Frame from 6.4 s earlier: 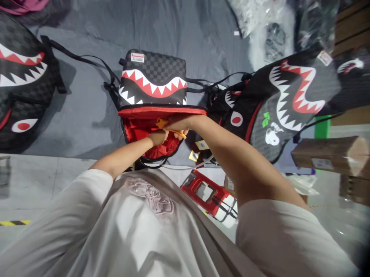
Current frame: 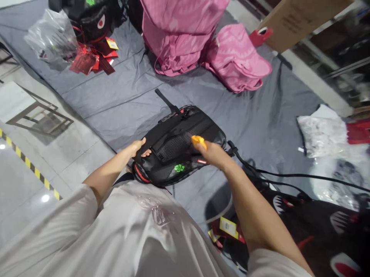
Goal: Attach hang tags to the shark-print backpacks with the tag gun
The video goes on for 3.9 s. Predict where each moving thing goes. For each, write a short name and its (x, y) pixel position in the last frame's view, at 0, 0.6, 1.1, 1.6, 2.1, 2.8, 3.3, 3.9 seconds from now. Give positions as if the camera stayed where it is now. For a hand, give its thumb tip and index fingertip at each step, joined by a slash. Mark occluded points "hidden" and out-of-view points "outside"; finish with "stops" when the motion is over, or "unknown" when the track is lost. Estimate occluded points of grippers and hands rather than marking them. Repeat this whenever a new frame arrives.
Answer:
orange tag gun: (199, 143) (202, 163) (224, 182) (227, 212) (229, 202) (177, 204) (178, 199) (180, 193)
black shark-print backpack: (176, 148) (180, 147) (182, 149) (182, 149) (184, 153) (188, 149) (190, 153) (192, 153)
left hand: (145, 139)/(151, 149) (159, 148)/(156, 140) (178, 183)/(181, 167) (168, 161)/(169, 167) (179, 182)/(182, 169) (153, 140)/(154, 146) (159, 145)/(167, 156) (160, 141)/(170, 154)
right hand: (182, 153)/(185, 161) (202, 163)/(204, 171) (226, 179)/(227, 186) (232, 208)/(242, 224) (230, 204)/(228, 209) (173, 209)/(176, 208) (172, 199)/(176, 200) (176, 194)/(180, 196)

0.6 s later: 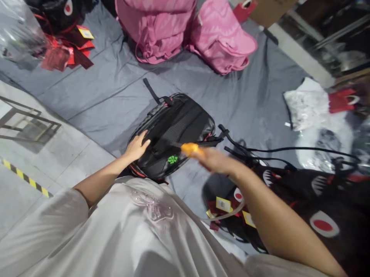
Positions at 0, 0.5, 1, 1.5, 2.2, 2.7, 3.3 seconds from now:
orange tag gun: (191, 150) (214, 165) (218, 193) (220, 183) (173, 192) (174, 187) (175, 182)
black shark-print backpack: (171, 137) (172, 138) (172, 138) (175, 142) (178, 138) (181, 141) (183, 141)
left hand: (149, 141)/(146, 133) (172, 173)/(174, 156) (160, 153)/(163, 158) (173, 172)/(175, 158) (142, 133)/(144, 139) (149, 137)/(158, 147) (150, 134)/(162, 145)
right hand: (191, 150)/(194, 157) (216, 162)/(217, 168) (222, 188)/(232, 201) (221, 185)/(220, 189) (170, 197)/(173, 196) (168, 188)/(172, 188) (172, 183)/(176, 184)

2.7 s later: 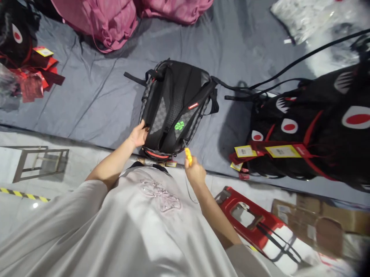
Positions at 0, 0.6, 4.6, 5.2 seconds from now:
orange tag gun: (188, 156) (188, 151) (178, 151) (185, 163)
black shark-print backpack: (175, 109) (177, 108) (188, 120) (177, 120)
left hand: (144, 120)/(157, 126) (143, 116)/(159, 123) (210, 125)/(193, 124) (178, 102)/(167, 117)
right hand: (183, 159)/(188, 158) (185, 153)/(190, 153) (177, 161)/(181, 163) unknown

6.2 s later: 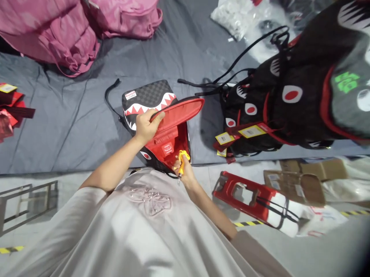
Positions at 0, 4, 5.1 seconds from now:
orange tag gun: (183, 158) hidden (123, 135)
black shark-print backpack: (156, 127) hidden (192, 99)
left hand: (165, 115)/(157, 124) outside unknown

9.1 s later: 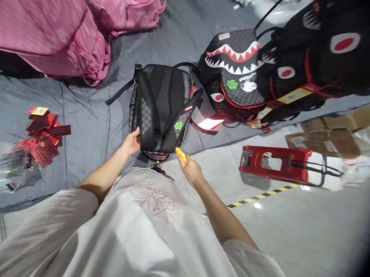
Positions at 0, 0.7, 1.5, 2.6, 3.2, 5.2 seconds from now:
orange tag gun: (181, 155) (182, 144) (187, 144) (171, 170) (173, 158) (180, 164)
black shark-print backpack: (162, 110) (165, 105) (164, 104) (161, 105) (167, 100) (166, 116)
left hand: (140, 127)/(143, 131) (136, 124)/(147, 127) (132, 120)/(149, 122) (138, 119)/(146, 122) (174, 127)/(178, 106) (175, 106)/(164, 117)
right hand: (179, 157)/(182, 158) (177, 147)/(182, 149) (183, 147)/(187, 149) (169, 173)/(171, 174) (173, 162)/(173, 162) (176, 160)/(180, 158)

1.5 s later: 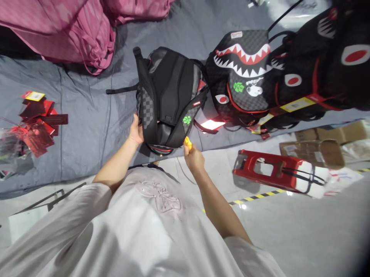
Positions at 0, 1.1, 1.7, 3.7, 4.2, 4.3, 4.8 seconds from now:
orange tag gun: (188, 143) (170, 168) (173, 157) (179, 163) (185, 167) (186, 167) (176, 141)
black shark-print backpack: (169, 100) (166, 101) (174, 96) (172, 113) (162, 118) (162, 119) (176, 118)
left hand: (134, 114)/(152, 117) (141, 114)/(149, 118) (178, 125)/(184, 103) (184, 103)/(169, 114) (165, 102)/(156, 116) (169, 103)/(159, 116) (168, 107)/(156, 119)
right hand: (184, 146)/(188, 148) (167, 171)/(170, 173) (173, 161)/(173, 161) (176, 159)/(180, 157) unknown

